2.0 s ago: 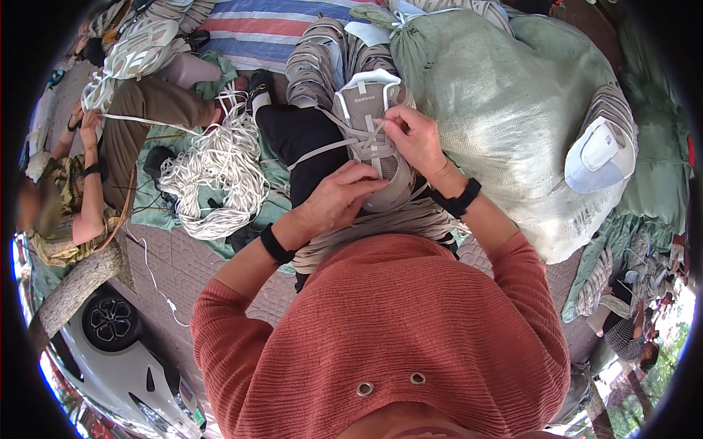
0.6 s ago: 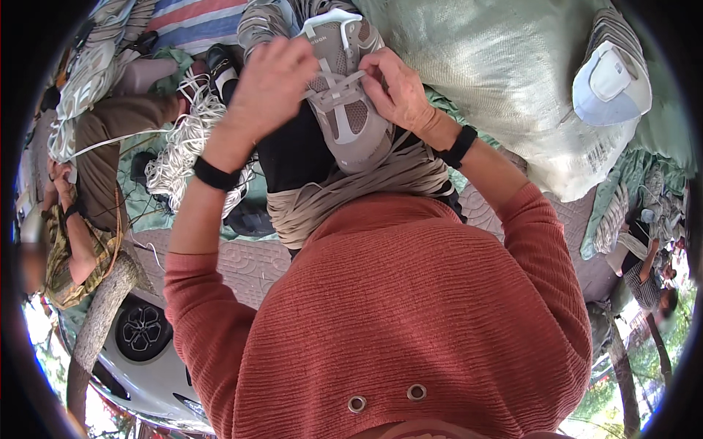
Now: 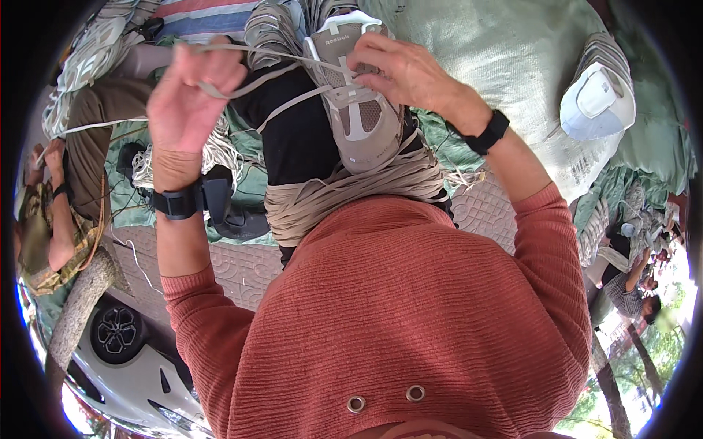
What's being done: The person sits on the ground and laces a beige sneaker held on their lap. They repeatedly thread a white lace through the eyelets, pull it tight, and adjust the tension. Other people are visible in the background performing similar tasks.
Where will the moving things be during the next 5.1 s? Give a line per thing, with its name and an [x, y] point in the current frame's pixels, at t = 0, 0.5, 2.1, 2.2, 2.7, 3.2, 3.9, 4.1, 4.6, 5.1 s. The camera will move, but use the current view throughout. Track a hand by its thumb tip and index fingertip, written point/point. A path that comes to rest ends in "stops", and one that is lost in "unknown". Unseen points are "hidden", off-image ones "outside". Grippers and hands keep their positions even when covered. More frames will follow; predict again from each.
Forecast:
beige sneaker upper: [355, 94] [369, 98] [354, 100] stops
flat off-white shoelace: [333, 81] [276, 88] [343, 87] [344, 85] [335, 87] [341, 96] [355, 93] [363, 86] [373, 79] [337, 92]
left hand: [175, 51]/[181, 86] [77, 188]/[75, 178] [307, 96]/[307, 92] [313, 95]/[313, 91] [314, 91]/[310, 91] [310, 95]/[305, 91] [311, 106]/[302, 101] [307, 96]/[301, 94] [338, 81]/[338, 69] [151, 129]/[161, 117]
right hand: [365, 80]/[360, 68] [311, 100]/[312, 103] [328, 70]/[324, 69] [331, 74]/[328, 73] [331, 86]/[324, 81] [324, 88]/[323, 80] outside outside [612, 36]/[603, 37] [380, 69]/[366, 56]

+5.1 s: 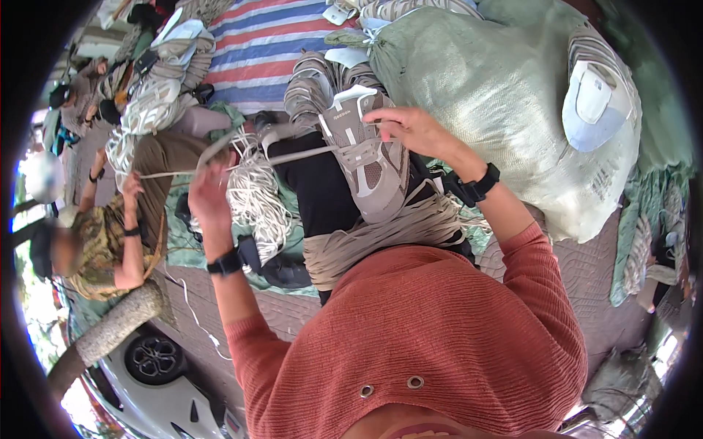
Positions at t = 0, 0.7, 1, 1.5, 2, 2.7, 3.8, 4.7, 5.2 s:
flat off-white shoelace: [354, 151] [370, 146] [369, 146] [357, 152] [351, 158] [343, 146] [347, 143] [365, 147] [362, 146]
left hand: [208, 178]/[216, 170] [362, 137]/[360, 131] [364, 144]/[367, 133] [300, 117]/[302, 114] [76, 221]/[76, 229] [132, 179]/[135, 187] [110, 165]/[107, 158] [356, 162]/[350, 159] [347, 138]/[339, 131]
right hand: [384, 127]/[371, 119] [386, 139]/[388, 138] [380, 140]/[386, 137] [382, 138]/[376, 125] [386, 134]/[383, 130] [373, 162]/[373, 161] [376, 143]/[372, 137] [394, 138]/[376, 135] [381, 132]/[376, 126]

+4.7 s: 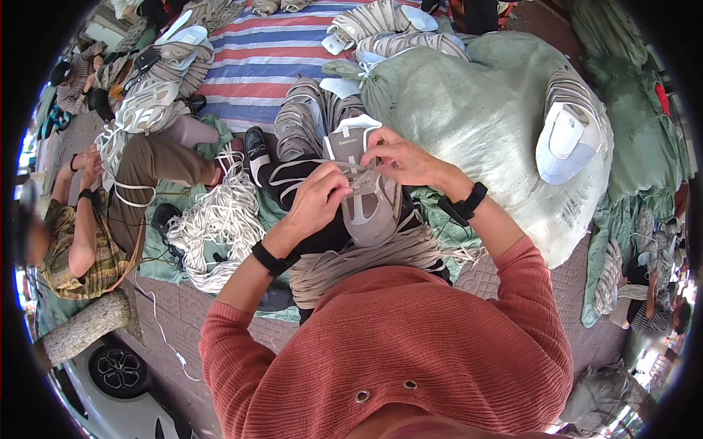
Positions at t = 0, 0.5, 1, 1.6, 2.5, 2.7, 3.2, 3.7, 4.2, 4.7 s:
beige sneaker upper: [365, 181] [362, 181] [361, 180] [356, 184] [347, 190] [348, 189] [349, 186] [355, 182] stops
flat off-white shoelace: [358, 176] [355, 174] [349, 171] [345, 174] [360, 173] [353, 176] [352, 178] [349, 182] [345, 180] [342, 180]
left hand: [349, 188]/[345, 185] [342, 165]/[335, 158] [306, 153]/[299, 155] [139, 222]/[142, 223] [320, 170]/[321, 167] [322, 174]/[323, 171] [323, 175]/[319, 167] [329, 192]/[323, 182] [324, 183]/[322, 182] [321, 182]/[319, 178]
right hand: [384, 169]/[369, 165] [374, 162]/[371, 157] [374, 172]/[373, 166] [453, 101]/[445, 105] [468, 95]/[459, 89] [350, 146]/[345, 147] [342, 170]/[334, 165] [337, 173]/[333, 168] [332, 172]/[327, 166] [330, 174]/[326, 167]

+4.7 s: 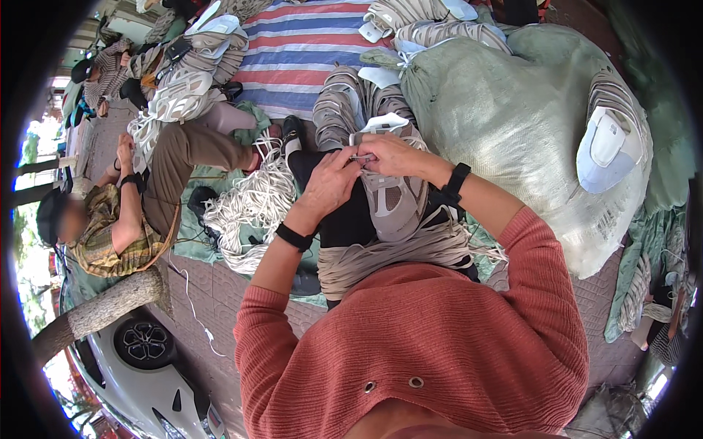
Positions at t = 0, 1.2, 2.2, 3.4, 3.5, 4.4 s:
flat off-white shoelace: [379, 173] [404, 158] [390, 167] [398, 170] [399, 169] [384, 168]
left hand: [357, 174]/[355, 170] [368, 159]/[374, 153] [245, 207]/[244, 213] [395, 159]/[398, 151] [396, 156]/[397, 151] [147, 125]/[152, 122]
right hand: [367, 167]/[363, 159] [605, 33]/[595, 23] [420, 133]/[415, 126] [415, 151]/[416, 132] [405, 155]/[402, 132] [405, 161]/[401, 154]

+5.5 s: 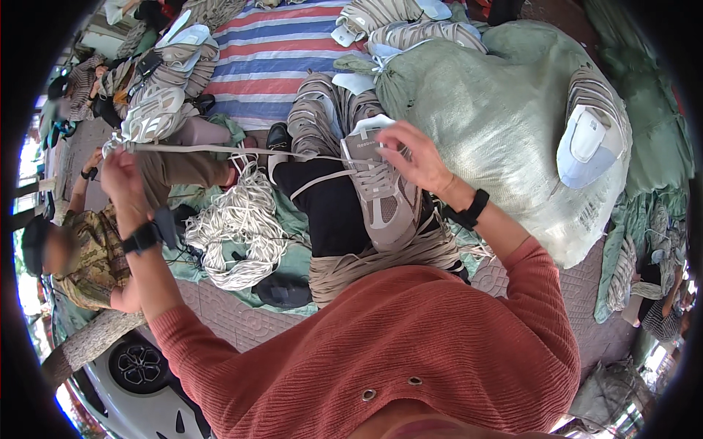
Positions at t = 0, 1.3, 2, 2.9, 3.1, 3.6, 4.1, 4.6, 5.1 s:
flat off-white shoelace: [367, 172] [372, 181] [373, 178] [374, 179] [375, 181] [376, 179] [375, 179] [395, 171] [379, 177]
left hand: [113, 149]/[117, 147] [176, 276]/[177, 268] [350, 167]/[347, 162] [356, 169]/[354, 165] [365, 167]/[364, 164] [359, 167]/[357, 163] [358, 160]/[358, 156] [320, 154]/[318, 150] [361, 169]/[360, 164]
right hand: [382, 154]/[381, 137] [534, 142]/[527, 130] [383, 146]/[378, 142] [386, 146]/[387, 142] [385, 159]/[391, 156] [380, 163]/[384, 163] [377, 164]/[378, 160] [620, 172]/[617, 155] [387, 156]/[384, 151]

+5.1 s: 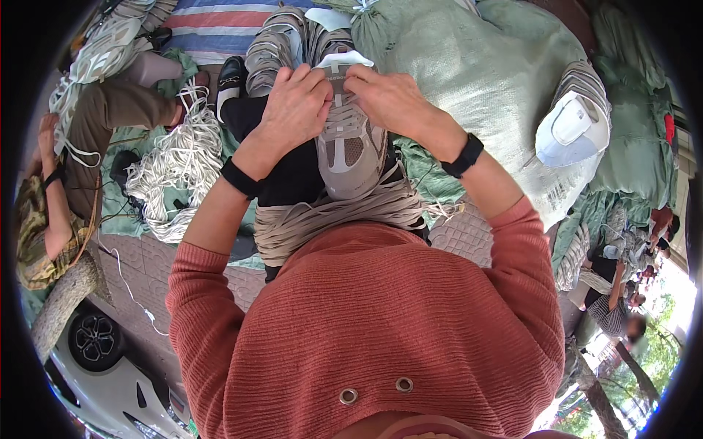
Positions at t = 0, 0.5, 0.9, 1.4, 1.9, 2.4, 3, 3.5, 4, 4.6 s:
flat off-white shoelace: [346, 115] [345, 117] [342, 119] [341, 115] [353, 121] [349, 116] [359, 140] [341, 127] [339, 123] [346, 119]
left hand: [325, 104]/[325, 99] [322, 103]/[321, 99] [324, 110]/[326, 104] [323, 88]/[322, 83] [345, 111]/[341, 107] [361, 174]/[358, 170] [380, 219]/[379, 214] [389, 212]/[393, 206] [314, 102]/[316, 94] [325, 98]/[322, 89]
right hand: [358, 93]/[356, 87] [349, 96]/[351, 91] [345, 101]/[351, 94] [364, 87]/[376, 96] [371, 100]/[363, 105] [353, 76]/[352, 70] [354, 88]/[354, 88] [347, 95]/[343, 90] [342, 94]/[334, 76] [346, 94]/[348, 90]

